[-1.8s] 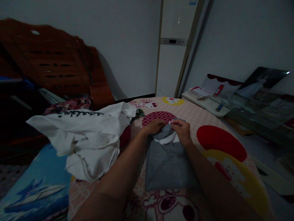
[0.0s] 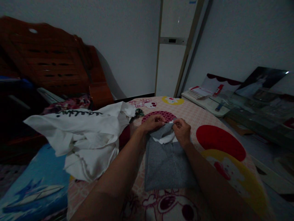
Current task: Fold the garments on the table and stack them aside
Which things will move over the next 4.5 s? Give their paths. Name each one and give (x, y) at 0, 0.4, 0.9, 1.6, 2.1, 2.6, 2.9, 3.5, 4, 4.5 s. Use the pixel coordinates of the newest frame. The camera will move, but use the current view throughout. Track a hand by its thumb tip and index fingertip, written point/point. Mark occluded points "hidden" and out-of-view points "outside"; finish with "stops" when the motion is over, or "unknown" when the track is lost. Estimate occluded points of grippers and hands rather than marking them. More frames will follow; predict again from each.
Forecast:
left hand: (166, 123)/(164, 123) (166, 129)/(168, 112) unknown
right hand: (175, 125)/(173, 124) (174, 121)/(174, 119) (180, 122)/(177, 120) (181, 121)/(178, 119) (179, 125)/(179, 121) (165, 126)/(162, 123) (166, 132)/(164, 129) (167, 130)/(167, 130) stops

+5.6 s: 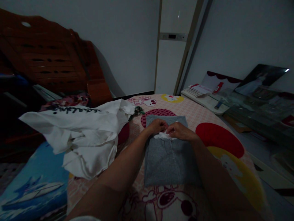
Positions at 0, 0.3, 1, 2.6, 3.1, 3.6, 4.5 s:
left hand: (165, 128)/(166, 130) (165, 128)/(167, 130) (170, 128)/(173, 127) unknown
right hand: (171, 135)/(167, 136) (172, 134)/(168, 135) (177, 140)/(176, 141) (174, 137)/(173, 139) (174, 136)/(174, 139) (179, 144)/(179, 147) (181, 144)/(180, 147)

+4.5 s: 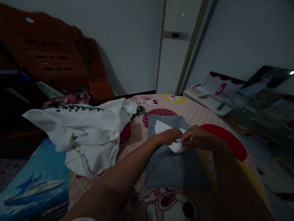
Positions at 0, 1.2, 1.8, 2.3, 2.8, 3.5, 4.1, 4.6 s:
left hand: (179, 144)/(183, 142) (170, 132)/(165, 133) (160, 132)/(160, 131) (161, 130)/(160, 129) (160, 129)/(161, 127) (162, 126)/(164, 126) (163, 139)/(159, 140) (165, 137)/(161, 138)
right hand: (183, 146)/(183, 148) (186, 126)/(178, 118) (182, 119)/(181, 118) (185, 123)/(180, 122) (167, 147)/(166, 141) (183, 179)/(181, 173) (169, 149)/(166, 144) (165, 151)/(161, 143)

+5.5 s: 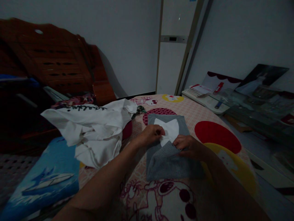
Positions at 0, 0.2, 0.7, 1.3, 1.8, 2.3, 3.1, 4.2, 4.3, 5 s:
left hand: (162, 138)/(164, 137) (158, 143)/(167, 139) (165, 143)/(166, 144) (165, 150)/(173, 143) (166, 151)/(170, 153) (168, 137)/(164, 142) (170, 145)/(167, 146) (166, 165)/(175, 170) (166, 164)/(177, 169) (168, 135)/(169, 135)
right hand: (175, 156)/(179, 157) (177, 160)/(182, 162) (179, 161)/(187, 164) (179, 161)/(185, 164) (178, 161)/(182, 164) (183, 136)/(181, 131) (183, 141)/(186, 139) (195, 164)/(185, 166) (196, 163)/(186, 165) (181, 132)/(180, 130)

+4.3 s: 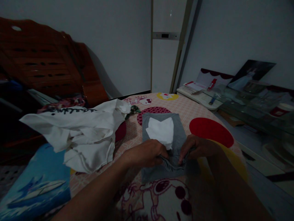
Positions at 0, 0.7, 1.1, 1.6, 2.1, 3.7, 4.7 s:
gray top with white collar: (165, 147) (166, 143) (166, 141) (165, 142) (164, 142) (166, 140) (168, 150)
left hand: (161, 164)/(172, 168) (162, 134)/(163, 134) (160, 136)/(162, 135) (157, 131)/(159, 129) (159, 134)/(164, 130) (147, 113)/(144, 113) (155, 138)/(154, 140)
right hand: (190, 160)/(180, 163) (176, 130)/(175, 128) (176, 130)/(175, 126) (160, 147)/(157, 138) (158, 155)/(155, 146) (178, 114)/(179, 114) (181, 139)/(182, 143)

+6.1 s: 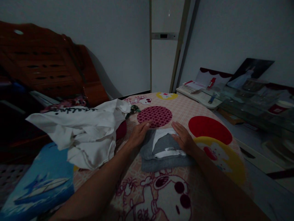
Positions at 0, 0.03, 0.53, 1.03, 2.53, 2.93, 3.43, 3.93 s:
left hand: (150, 123)/(154, 121) (149, 123)/(153, 121) (145, 127)/(144, 128) (148, 139)/(149, 130) (172, 152)/(180, 146) (174, 157)/(182, 156) (171, 148)/(179, 145) (150, 128)/(151, 127)
right hand: (172, 135)/(170, 125) (171, 136)/(169, 126) (168, 140)/(164, 134) (155, 157)/(151, 161) (184, 129)/(182, 131) (178, 138)/(178, 139) (181, 132)/(180, 133) (183, 129)/(183, 126)

